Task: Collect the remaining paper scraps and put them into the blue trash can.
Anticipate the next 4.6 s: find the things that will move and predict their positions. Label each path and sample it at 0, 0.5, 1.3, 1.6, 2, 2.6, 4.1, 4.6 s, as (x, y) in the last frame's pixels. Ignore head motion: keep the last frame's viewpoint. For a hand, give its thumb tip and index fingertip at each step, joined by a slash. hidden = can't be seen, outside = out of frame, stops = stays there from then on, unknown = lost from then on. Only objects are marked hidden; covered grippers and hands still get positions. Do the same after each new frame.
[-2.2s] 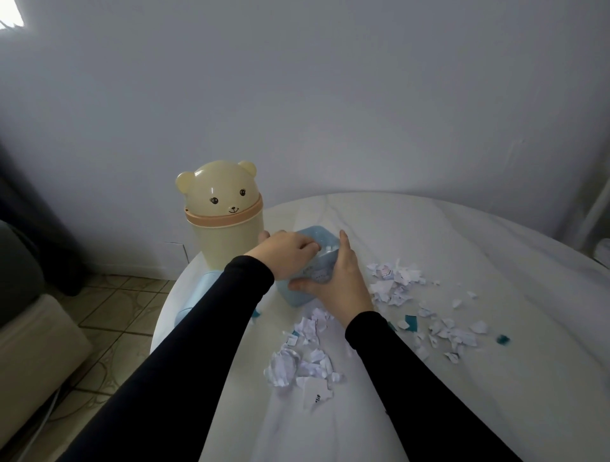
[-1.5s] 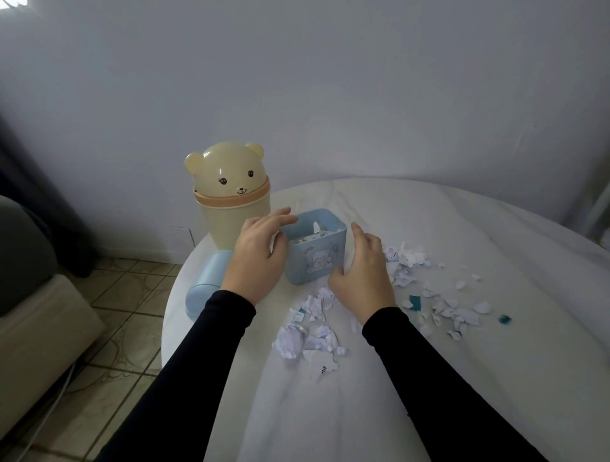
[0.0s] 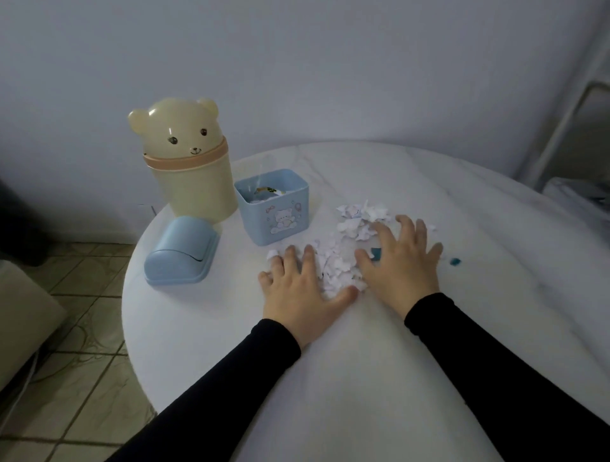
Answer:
large pile of paper scraps: (338, 259) (360, 244) (377, 243) (377, 251) (375, 256) (359, 242) (282, 153) (275, 164)
left hand: (355, 285)/(309, 243) (346, 247)/(302, 224) (382, 225)/(371, 199) (381, 214)/(376, 220) (373, 222)/(375, 222) (369, 245)/(363, 231) (276, 170)/(273, 177) (274, 178)/(277, 160)
right hand: (362, 249)/(377, 223) (392, 233)/(423, 218) (378, 209)/(379, 200) (364, 204)/(359, 204) (384, 222)/(376, 224) (365, 236)/(357, 231) (295, 117)/(293, 142) (276, 158)/(287, 170)

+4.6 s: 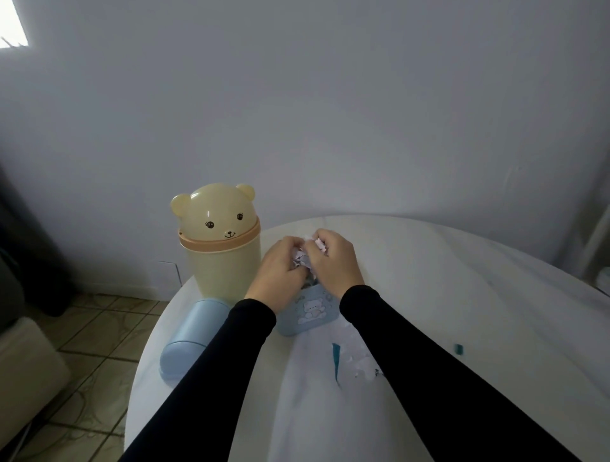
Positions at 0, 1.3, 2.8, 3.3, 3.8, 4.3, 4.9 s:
large pile of paper scraps: (308, 254) (302, 277) stops
small bunch of white paper scraps: (362, 362) (362, 362) (368, 359) (410, 353) (415, 355) (401, 349) (385, 344)
left hand: (304, 265)/(308, 245) (286, 253)/(294, 252) (369, 359)/(359, 340) (398, 349)/(384, 312) (402, 353)/(401, 338) (384, 358)/(380, 337) (387, 350)/(382, 337)
right hand: (307, 244)/(318, 258) (328, 262)/(326, 242) (350, 318)/(347, 315) (437, 347)/(439, 324) (431, 347)/(427, 348) (412, 349)/(410, 321) (401, 337)/(390, 335)

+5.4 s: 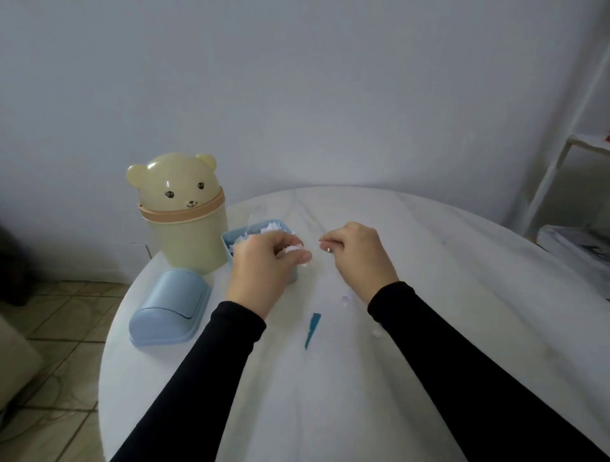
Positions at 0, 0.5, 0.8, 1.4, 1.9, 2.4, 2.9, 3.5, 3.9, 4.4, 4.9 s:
small bunch of white paper scraps: (297, 250) (260, 229) (262, 233) hidden hidden hidden hidden hidden hidden hidden hidden
teal paper strip: (313, 329) (313, 329) (313, 329) (313, 329) (313, 329) (344, 302) hidden hidden hidden (252, 233) (252, 233)
left hand: (307, 254)/(302, 252) (233, 227)/(247, 218) (235, 233)/(249, 220) (244, 222)/(256, 216) (315, 322)/(307, 299) (345, 301)/(349, 279) (343, 287)/(347, 291) (254, 231)/(257, 231) (239, 231)/(239, 226) (243, 234)/(245, 228) (340, 289)/(345, 281)
right hand: (331, 239)/(320, 239) (269, 230)/(258, 206) (274, 220)/(263, 222) (272, 214)/(264, 216) (359, 316)/(371, 292) (362, 296)/(362, 290) (378, 278)/(371, 284) (319, 231)/(317, 239) (262, 217)/(261, 217) (269, 218)/(263, 216) (355, 285)/(350, 276)

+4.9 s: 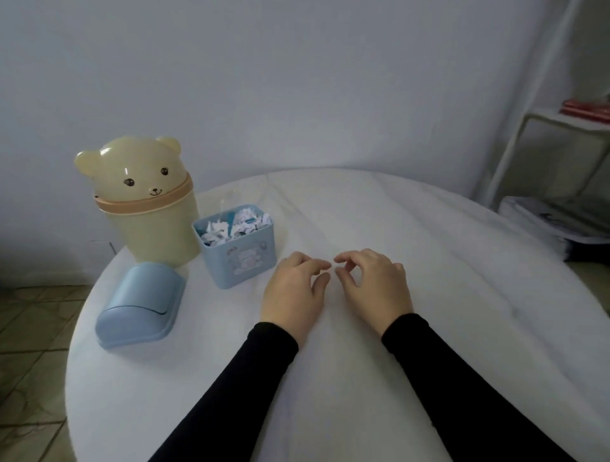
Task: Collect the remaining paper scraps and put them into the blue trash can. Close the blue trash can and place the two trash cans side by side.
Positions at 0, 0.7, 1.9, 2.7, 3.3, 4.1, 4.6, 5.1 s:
blue trash can body: (237, 249) (237, 249) (237, 249) (237, 249) (237, 249) (236, 245) (254, 251) (281, 266)
blue swing lid: (141, 305) (141, 305) (141, 305) (141, 305) (141, 305) (141, 305) (141, 305) (173, 286)
large pile of paper scraps: (234, 227) (234, 227) (234, 227) (234, 227) (234, 227) (237, 223) (257, 227) (287, 240)
teal paper strip: (229, 221) (229, 221) (229, 221) (229, 221) (229, 221) (224, 224) (254, 224) (282, 236)
left hand: (325, 271)/(329, 263) (322, 284)/(324, 287) (320, 282)/(318, 285) (300, 264)/(303, 271) (214, 224)/(220, 223) (217, 235)/(223, 237) (170, 271)/(163, 259) (206, 297)/(163, 274)
right hand: (340, 266)/(334, 259) (410, 288)/(401, 292) (391, 283)/(383, 282) (396, 273)/(375, 265) (246, 201)/(237, 203) (231, 239)/(251, 199) (240, 268)/(292, 203) (287, 285)/(310, 212)

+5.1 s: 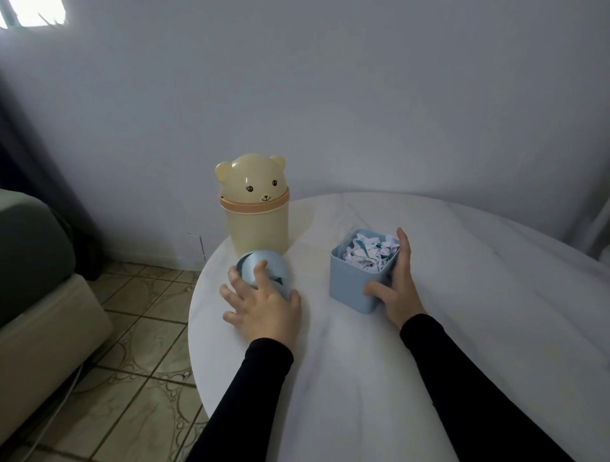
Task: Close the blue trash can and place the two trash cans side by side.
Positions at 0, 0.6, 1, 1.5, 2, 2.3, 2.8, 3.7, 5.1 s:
blue trash can body: (362, 272) (359, 273) (357, 275) (355, 275) (360, 281) (361, 282) (357, 286) (345, 251) (434, 235)
blue swing lid: (262, 276) (266, 269) (297, 244) (324, 231) (357, 239) (359, 241) (356, 245) (346, 222) (435, 211)
yellow bear trash can: (254, 206) (254, 206) (254, 206) (254, 206) (254, 206) (254, 206) (254, 206) (255, 208) (371, 202)
left hand: (291, 289)/(261, 264) (298, 278)/(275, 258) (309, 250)/(286, 234) (326, 235)/(311, 224) (371, 260)/(344, 222) (377, 267)/(349, 220) (374, 273)/(342, 225) (273, 248)/(228, 238) (396, 234)/(337, 205)
right hand: (364, 291)/(390, 230) (360, 296)/(389, 236) (356, 298)/(388, 235) (354, 300)/(384, 237) (341, 289)/(383, 238) (348, 288)/(393, 238) (343, 291)/(382, 241) (317, 256)/(379, 229) (403, 236)/(472, 218)

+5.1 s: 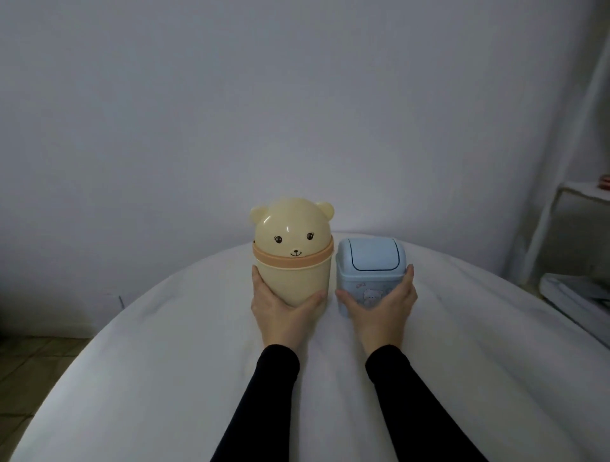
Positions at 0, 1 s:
blue trash can body: (370, 289) (365, 272)
blue swing lid: (371, 257) (366, 242)
yellow bear trash can: (294, 255) (303, 243)
right hand: (336, 292)/(409, 264) (335, 273)/(406, 250)

